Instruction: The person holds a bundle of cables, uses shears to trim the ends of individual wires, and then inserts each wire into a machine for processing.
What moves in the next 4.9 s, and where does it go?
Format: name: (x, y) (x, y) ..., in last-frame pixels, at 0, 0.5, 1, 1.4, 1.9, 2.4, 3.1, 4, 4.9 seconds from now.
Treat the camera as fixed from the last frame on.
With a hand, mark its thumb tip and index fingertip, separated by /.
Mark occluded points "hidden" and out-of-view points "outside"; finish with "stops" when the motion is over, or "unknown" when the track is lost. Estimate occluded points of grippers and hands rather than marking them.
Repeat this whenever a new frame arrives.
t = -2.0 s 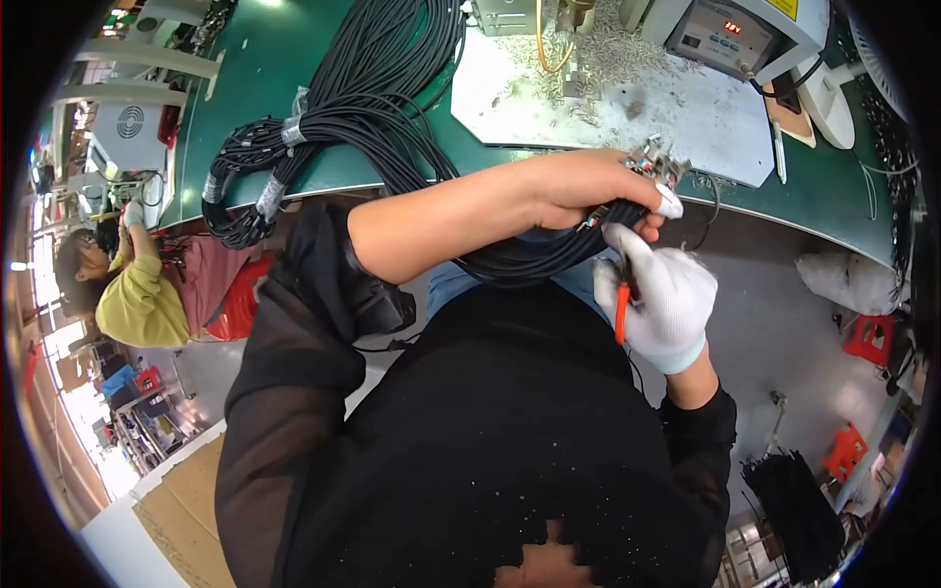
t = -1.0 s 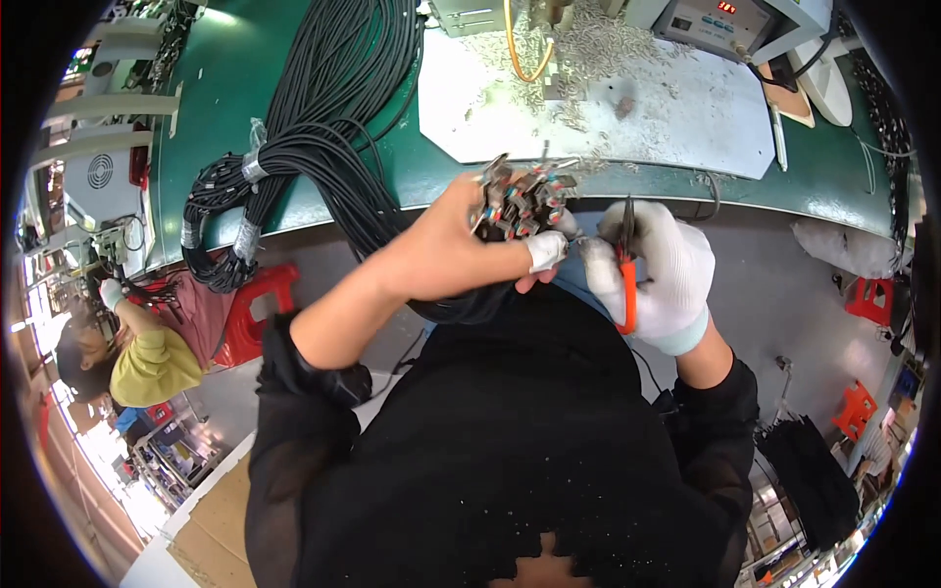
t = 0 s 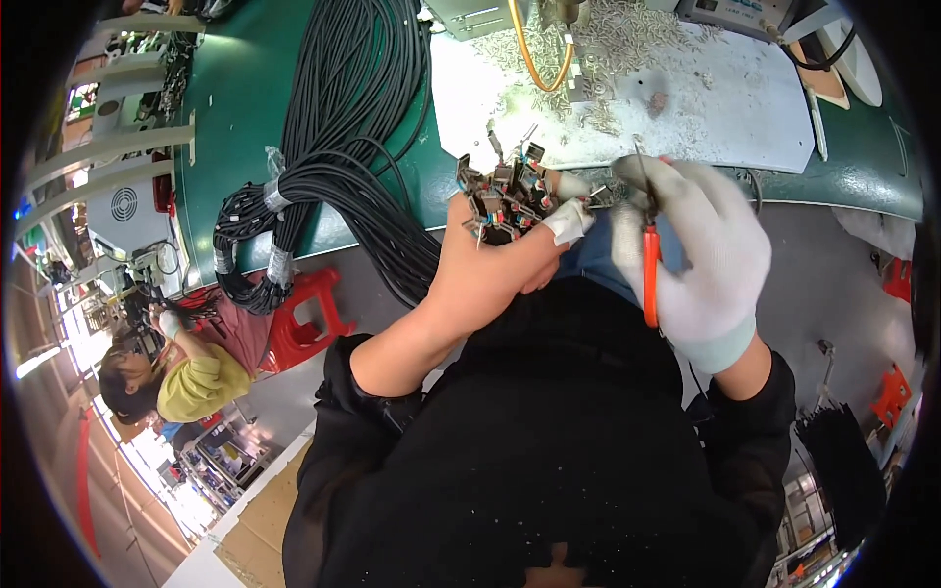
bundle of black cables with metal connectors: (509, 197) (538, 215) (542, 203) (547, 187) (539, 187) (447, 139) (482, 39) (489, 62) (483, 54)
orange-handled shears: (650, 244) (651, 284) (641, 282) (649, 284) (644, 278) (669, 242) (626, 71) (619, 76) (614, 75)
left hand: (572, 229)/(580, 206) (597, 238)/(590, 204) (604, 222)/(590, 196) (609, 218)/(591, 189) (606, 217)/(590, 196) (517, 163)/(512, 156) (545, 69)/(531, 66) (535, 80)/(524, 91) (544, 83)/(528, 83)
right hand: (633, 216)/(630, 173) (644, 264)/(652, 235) (640, 249)/(646, 221) (622, 269)/(623, 246) (618, 257)/(621, 228) (636, 212)/(631, 231) (582, 52)/(594, 75) (584, 88)/(575, 79) (572, 65)/(588, 83)

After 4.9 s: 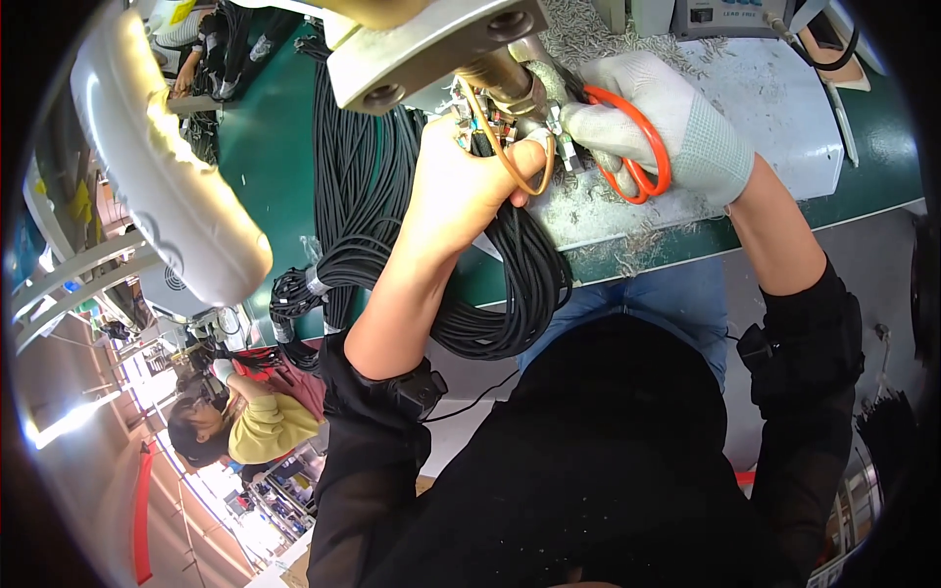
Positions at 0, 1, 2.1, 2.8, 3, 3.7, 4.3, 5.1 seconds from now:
bundle of black cables with metal connectors: (479, 129) (479, 126) (512, 235) (534, 264) (587, 346) (601, 449) (548, 307) (543, 322)
orange-handled shears: (620, 123) (622, 119) (573, 345) (695, 328) (703, 346) (714, 397) (684, 366) (665, 388)
left hand: (548, 150)/(534, 151) (542, 142)/(534, 150) (557, 237)/(561, 254) (592, 294)/(597, 270) (630, 370)/(630, 341) (620, 415)/(648, 394) (640, 335)/(619, 313) (625, 340)/(608, 305)
right hand: (572, 125)/(596, 136) (573, 123)/(590, 134) (576, 326)/(557, 304) (657, 321)/(663, 324) (679, 327)/(680, 354) (681, 393)/(683, 414) (686, 330)/(692, 312) (651, 349)/(655, 330)

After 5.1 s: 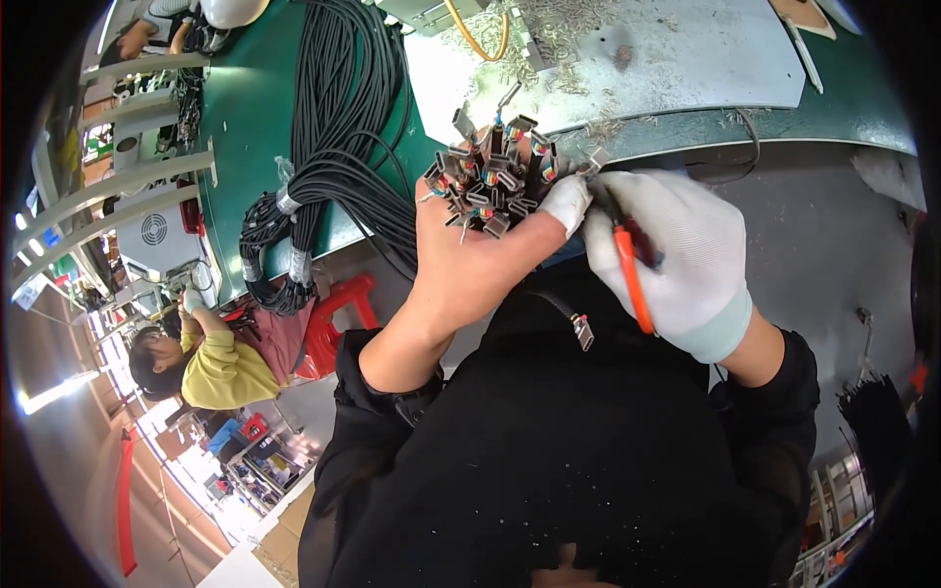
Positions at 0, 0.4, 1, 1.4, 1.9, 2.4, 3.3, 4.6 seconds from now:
bundle of black cables with metal connectors: (491, 176) (486, 155) (399, 68) (435, 36) (440, 24) (443, 28) (437, 42) (485, 171)
orange-handled shears: (625, 250) (631, 243) (656, 256) (615, 64) (579, 25) (578, 27) (590, 49) (644, 197)
left hand: (575, 195)/(554, 161) (554, 182)/(542, 173) (436, 65)/(436, 76) (483, 44)/(478, 64) (492, 27)/(486, 40) (509, 42)/(492, 32) (486, 54)/(491, 61) (547, 213)/(551, 179)
right hand: (604, 208)/(605, 186) (586, 242)/(583, 223) (626, 264)/(617, 241) (589, 45)/(581, 43) (529, 21)/(544, 37) (562, 54)/(526, 26) (575, 68)/(577, 57) (590, 168)/(605, 179)

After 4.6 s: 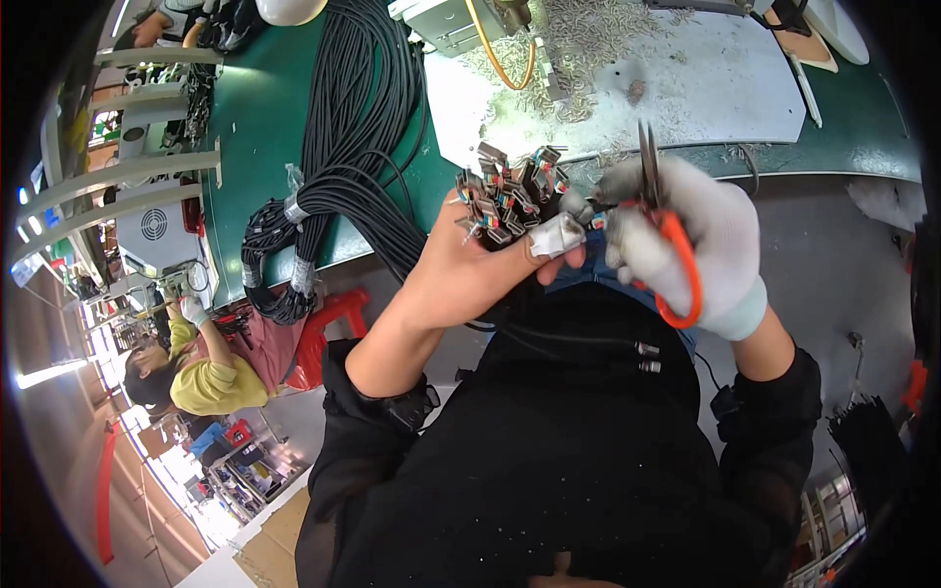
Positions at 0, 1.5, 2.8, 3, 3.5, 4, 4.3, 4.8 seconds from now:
bundle of black cables with metal connectors: (512, 197) (484, 173) (465, 54) (465, 51) (470, 56) (471, 71) (462, 55) (513, 174)
orange-handled shears: (666, 232) (607, 238) (604, 57) (592, 55) (590, 54) (593, 55) (588, 54) (630, 155)
left hand: (570, 242)/(574, 209) (548, 184)/(528, 161) (511, 66)/(505, 85) (517, 62)/(510, 75) (531, 70)/(514, 73) (528, 77)/(506, 90) (514, 70)/(515, 79) (571, 196)/(572, 196)
right hand: (619, 202)/(629, 213) (576, 224)/(578, 199) (556, 48)/(567, 77) (544, 40)/(572, 72) (549, 48)/(552, 62) (544, 51)/(552, 69) (563, 60)/(580, 74) (607, 152)/(604, 147)

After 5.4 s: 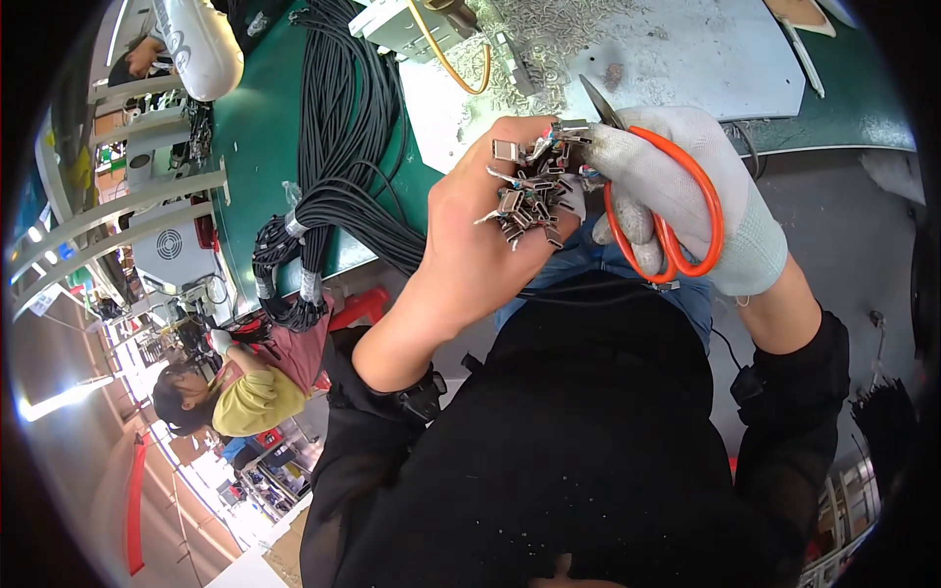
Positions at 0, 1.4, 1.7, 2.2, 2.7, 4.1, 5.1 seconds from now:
bundle of black cables with metal connectors: (532, 191) (472, 206) (483, 202) (471, 176) (432, 132) (438, 65) (441, 47)
orange-handled shears: (653, 179) (607, 239) (612, 243) (608, 235) (639, 173) (578, 49) (576, 45)
left hand: (569, 199)/(560, 146) (542, 200)/(513, 152) (549, 206)/(527, 161) (547, 178)/(526, 158) (500, 143)/(497, 150) (496, 60)/(491, 57) (497, 56)/(488, 66)
right hand: (604, 150)/(627, 203) (569, 228)/(583, 216) (606, 211)/(612, 192) (575, 213)/(578, 191) (590, 162)/(598, 162) (522, 49)/(542, 75) (542, 66)/(538, 44)

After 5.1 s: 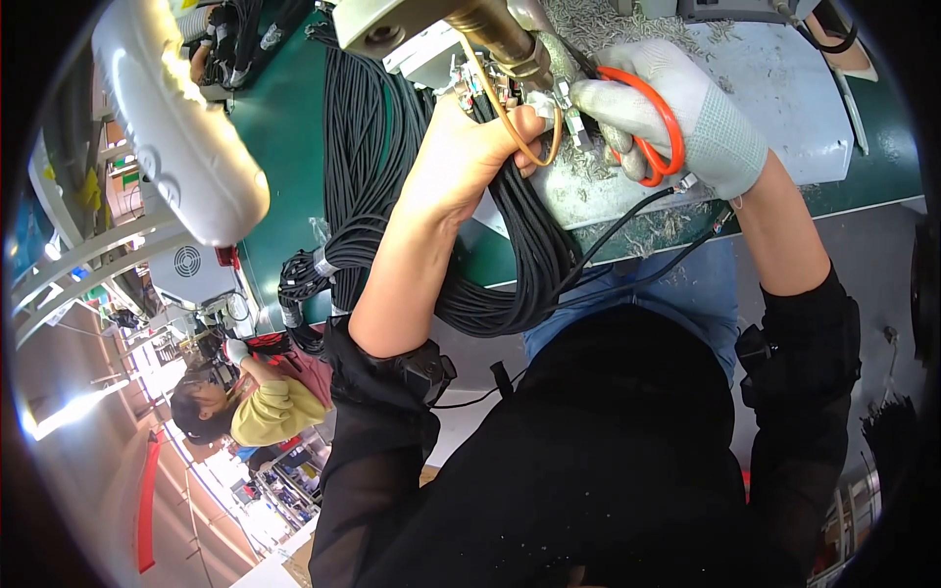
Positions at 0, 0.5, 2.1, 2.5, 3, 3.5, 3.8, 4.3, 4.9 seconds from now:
bundle of black cables with metal connectors: (485, 94) (501, 125) (607, 344) (546, 319) (514, 301) (534, 294) (527, 245) (475, 131) (478, 101)
orange-handled shears: (632, 100) (634, 103) (716, 331) (694, 336) (665, 334) (663, 338) (667, 321) (639, 127) (627, 93)
left hand: (550, 112)/(536, 116) (545, 115)/(538, 113) (623, 327)/(635, 290) (612, 323)/(606, 275) (592, 287)/(570, 241) (606, 285)/(593, 247) (600, 267)/(590, 245) (522, 135)/(518, 135) (549, 122)/(535, 105)
right hand: (595, 121)/(592, 96) (578, 84)/(592, 118) (698, 326)/(710, 297) (682, 321)/(691, 290) (653, 315)/(663, 284) (655, 304)/(664, 279) (634, 312)/(631, 292) (592, 123)/(610, 147) (599, 140)/(569, 97)

